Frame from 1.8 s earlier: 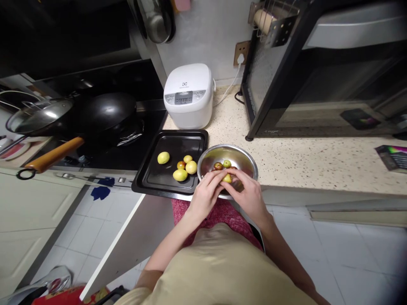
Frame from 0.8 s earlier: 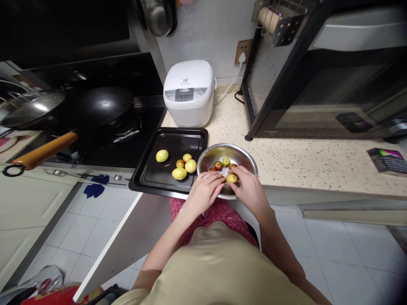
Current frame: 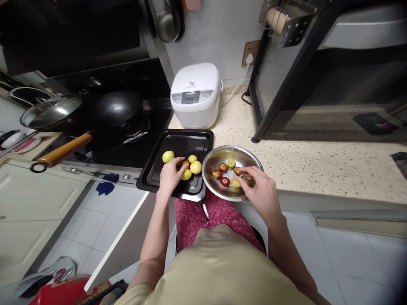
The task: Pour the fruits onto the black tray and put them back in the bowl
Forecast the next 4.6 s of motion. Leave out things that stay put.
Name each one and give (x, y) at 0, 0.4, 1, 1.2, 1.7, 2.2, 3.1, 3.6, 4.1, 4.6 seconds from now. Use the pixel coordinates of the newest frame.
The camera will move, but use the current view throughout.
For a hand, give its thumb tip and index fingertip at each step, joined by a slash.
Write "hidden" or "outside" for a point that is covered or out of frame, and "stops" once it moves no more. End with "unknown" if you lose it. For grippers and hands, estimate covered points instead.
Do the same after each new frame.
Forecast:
small yellow fruit: (193, 158) (193, 158) (193, 158) (193, 158) (193, 158) (193, 158) (193, 158) (193, 158) (191, 156) (207, 165)
brown and yellow mottled jujube: (185, 164) (186, 161) (219, 173) (226, 178) (233, 170) (229, 171) stops
left hand: (187, 164)/(186, 159) (188, 164)/(188, 158) (221, 178)/(224, 169) (225, 185)/(231, 174) (219, 180)/(225, 174) (221, 181)/(227, 177) (204, 173)/(215, 164) (190, 160)/(199, 158) (190, 162)/(195, 156) (208, 170)/(210, 161)
right hand: (237, 175)/(236, 173) (240, 175)/(239, 174) (227, 178)/(229, 169) (223, 181)/(226, 170) (232, 174)/(231, 166) (233, 175)/(226, 170) (231, 172)/(228, 168) (237, 171)/(233, 169) (238, 172)/(234, 169) (228, 175)/(227, 169)

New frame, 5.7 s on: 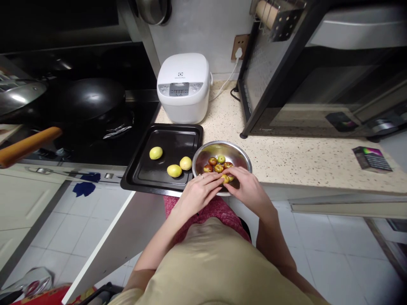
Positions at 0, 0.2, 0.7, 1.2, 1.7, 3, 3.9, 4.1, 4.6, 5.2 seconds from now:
oval yellow passion fruit: (174, 170) (174, 170) (174, 170) (175, 171) (175, 171) (214, 167) stops
left hand: (221, 189)/(228, 182) (222, 191)/(228, 180) (223, 191)/(226, 183) (190, 173)/(192, 162) (174, 178)/(177, 162) (207, 178)/(209, 164) (185, 167)/(184, 155) (187, 169)/(186, 155) (189, 169)/(190, 156) (187, 166)/(186, 155)
right hand: (227, 182)/(222, 177) (227, 182)/(222, 178) (226, 179)/(221, 178) (226, 178)/(222, 177) (228, 177)/(223, 175) (213, 172)/(212, 162) (212, 173)/(212, 162) (213, 173)/(211, 162) (214, 171)/(212, 160) (214, 170)/(215, 160)

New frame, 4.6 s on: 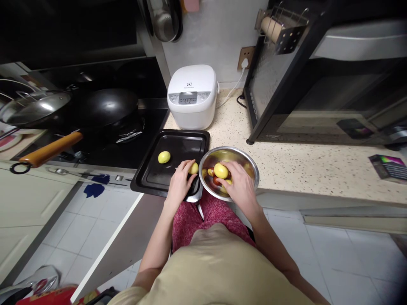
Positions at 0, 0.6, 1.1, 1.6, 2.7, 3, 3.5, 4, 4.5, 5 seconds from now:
greenish-yellow passion fruit: (164, 157) (164, 157) (164, 157) (164, 157) (164, 157) (165, 156) (172, 157) (214, 177) (232, 179) (239, 175)
pale yellow passion fruit: (193, 168) (190, 165) (217, 159) (230, 164) stops
left hand: (195, 173)/(197, 161) (194, 171)/(193, 159) (220, 167)/(223, 153) (236, 174)/(234, 158) (186, 164)/(185, 151) (169, 161)/(167, 149) (177, 160)/(177, 150) (220, 187)/(219, 169) (231, 197)/(232, 175) (236, 203)/(243, 182)
right hand: (221, 177)/(219, 165) (221, 176)/(221, 165) (233, 172)/(232, 162) (230, 172)/(228, 157) (235, 172)/(230, 154) (247, 169)/(241, 158) (248, 170)/(242, 163) (222, 189)/(220, 174) (230, 185)/(234, 172) (238, 182)/(239, 170)

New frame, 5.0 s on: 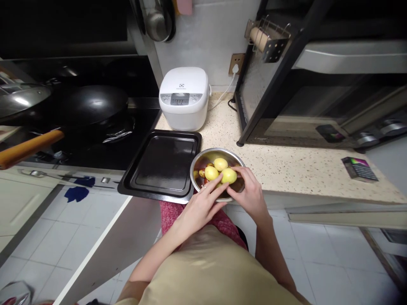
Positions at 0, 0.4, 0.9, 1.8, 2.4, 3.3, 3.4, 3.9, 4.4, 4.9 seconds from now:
stainless steel bowl: (218, 174) (218, 174) (218, 174) (220, 176) (220, 175) (192, 152) (186, 152) (178, 149) (179, 146) (182, 145)
greenish-yellow passion fruit: (229, 176) (227, 177) (227, 175) (227, 177) (227, 176) (200, 160) (193, 161) (182, 161) (175, 163) (178, 164)
oval yellow passion fruit: (211, 173) (211, 173) (211, 173) (212, 174) (212, 173) (184, 157) (178, 160) hidden hidden hidden
pale yellow passion fruit: (220, 164) (220, 164) (220, 164) (219, 163) (220, 162) (186, 143) (176, 144) (164, 148) (163, 150) (161, 150)
small yellow fruit: (218, 187) (218, 187) (218, 187) (218, 188) (219, 187) (193, 166) hidden hidden hidden hidden
left hand: (226, 203)/(233, 183) (221, 199)/(229, 185) (218, 195)/(225, 183) (197, 180)/(203, 171) (196, 206)/(194, 168) (192, 176)/(181, 149) (189, 172)/(178, 148) (184, 168)/(165, 148) (184, 168)/(163, 150) (185, 169)/(167, 150)
right hand: (229, 182)/(230, 171) (227, 182)/(227, 171) (227, 181)/(226, 167) (244, 176)/(244, 170) (240, 176)/(242, 170) (209, 149)/(206, 154) (202, 147)/(199, 152) (189, 141)/(188, 141) (188, 134)/(189, 135) (189, 131)/(191, 131)

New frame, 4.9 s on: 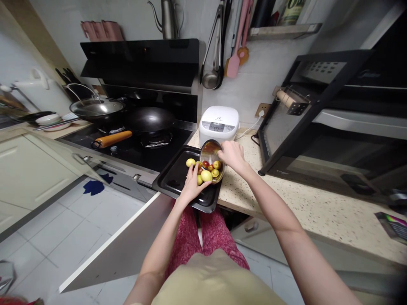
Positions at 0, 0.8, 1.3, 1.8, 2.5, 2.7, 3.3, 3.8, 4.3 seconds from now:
stainless steel bowl: (212, 161) (219, 156) (236, 160) (247, 198) (243, 194) stops
yellow jujube with brown spots: hidden hidden hidden hidden (217, 170) (217, 170) (237, 191) (245, 189) (243, 187)
left hand: (211, 182)/(198, 162) (211, 186)/(207, 168) (211, 187)/(209, 172) (209, 177)/(215, 172) (217, 173)/(219, 172) (216, 172)/(219, 170) (243, 197)/(239, 189) (231, 195)/(235, 190) (224, 191)/(226, 185)
right hand: (223, 151)/(222, 151) (225, 146)/(223, 145) (255, 157)/(252, 152) (266, 197)/(262, 194) (267, 191)/(263, 189) (275, 193)/(271, 187) (242, 199)/(236, 184) (246, 193)/(241, 186) (246, 190)/(242, 185)

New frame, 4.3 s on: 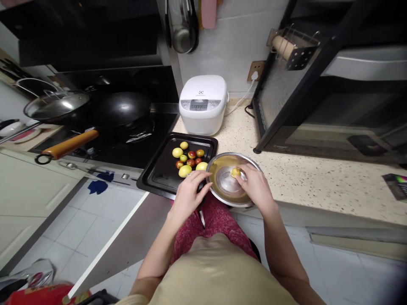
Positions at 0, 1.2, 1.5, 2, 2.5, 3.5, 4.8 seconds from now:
brown and yellow mottled jujube: (200, 152) (200, 152) (200, 152) (200, 152) (200, 152) (200, 153) (227, 173)
red and yellow mottled jujube: (179, 164) (205, 177) (220, 186) (239, 181) (239, 183) (241, 183) hidden
left hand: (211, 183)/(213, 176) (209, 183)/(209, 170) (226, 193)/(223, 178) (227, 202)/(228, 189) (227, 202)/(230, 190) (200, 156)/(203, 153) (219, 184)/(224, 177)
right hand: (239, 174)/(234, 169) (225, 189)/(217, 178) (225, 193)/(216, 182) (239, 184)/(236, 178) (241, 186)/(236, 179) (250, 181)/(247, 179) (226, 175)/(223, 173)

